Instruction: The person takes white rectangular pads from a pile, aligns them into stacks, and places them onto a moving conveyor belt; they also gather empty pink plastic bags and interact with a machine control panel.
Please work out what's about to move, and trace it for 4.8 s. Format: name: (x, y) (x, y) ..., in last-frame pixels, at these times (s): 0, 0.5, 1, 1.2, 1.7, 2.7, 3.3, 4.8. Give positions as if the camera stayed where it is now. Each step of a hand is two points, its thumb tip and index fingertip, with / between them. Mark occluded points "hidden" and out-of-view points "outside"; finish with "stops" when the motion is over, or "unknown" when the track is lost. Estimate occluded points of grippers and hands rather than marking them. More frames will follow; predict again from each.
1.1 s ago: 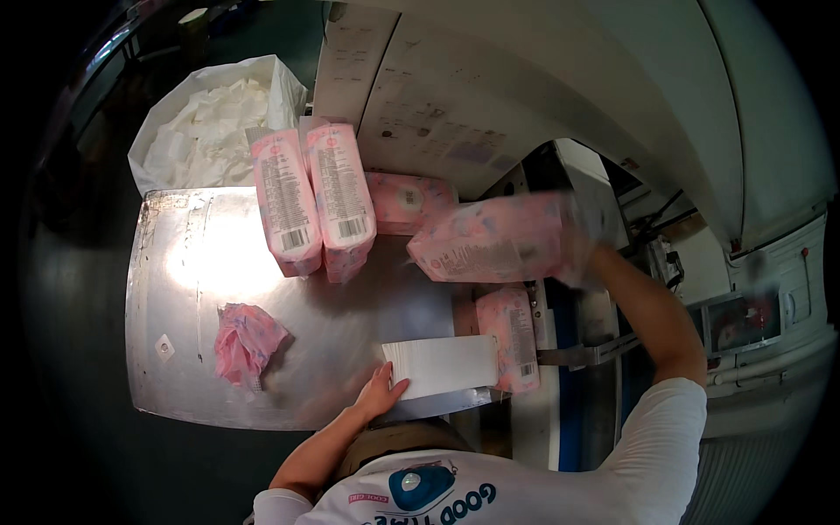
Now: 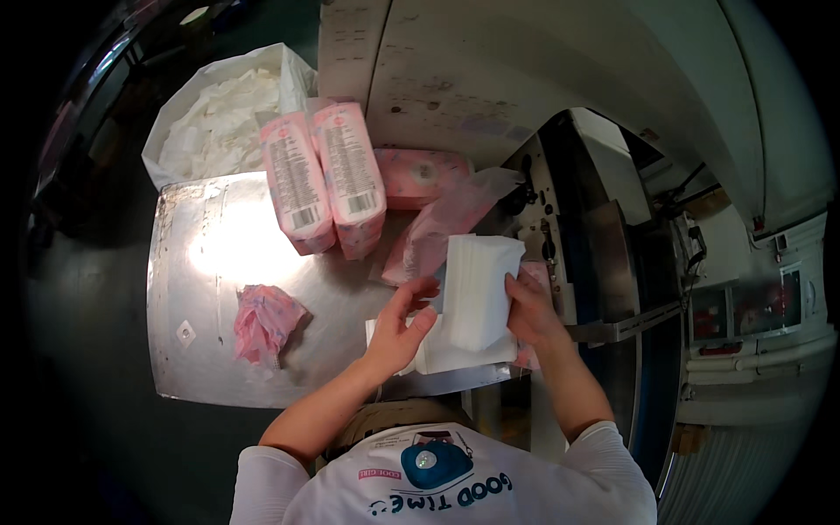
long stack of white pads: (444, 349) (442, 339) (445, 338) (444, 338) (445, 336) (454, 340) (444, 340) (662, 395)
small stack of white pads: (478, 289) (301, 333) (366, 343) (354, 339) (322, 355) hidden hidden hidden
left hand: (436, 313)/(420, 271) (305, 342)/(292, 322) (361, 351)/(350, 334) (353, 346)/(343, 330) (322, 360)/(310, 348) (395, 337)/(387, 331) (409, 362)/(388, 335) (621, 383)/(633, 349)
right hand: (507, 274)/(492, 256) (354, 361)/(356, 350) (407, 372)/(413, 363) (408, 369)/(411, 363) (380, 344)/(379, 342) (487, 339)/(508, 320) (479, 351)/(488, 331) (638, 434)/(667, 423)

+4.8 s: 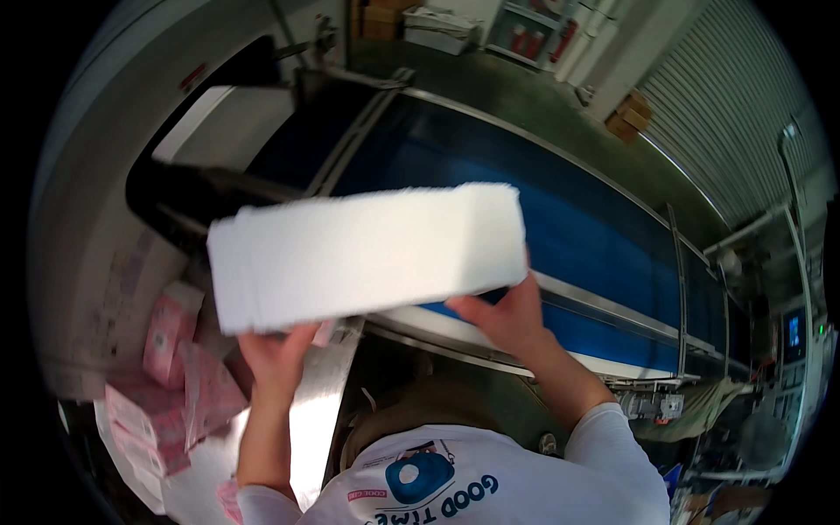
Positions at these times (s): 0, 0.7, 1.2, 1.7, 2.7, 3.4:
long stack of white pads: (370, 256) (584, 258) (633, 246) hidden hidden hidden
pink tissue pack: (147, 409) (147, 409) (147, 409) (147, 409) (221, 478) (276, 461)
left hand: (320, 313)/(284, 273) (597, 233)/(601, 211) (436, 243)/(432, 220) (148, 443)/(143, 437) (175, 482)/(172, 482) (242, 450)/(247, 451)
right hand: (449, 300)/(488, 223) (607, 280)/(616, 276) (606, 244)/(605, 231) (314, 423)/(295, 407) (185, 471)/(166, 453) (283, 463)/(272, 467)

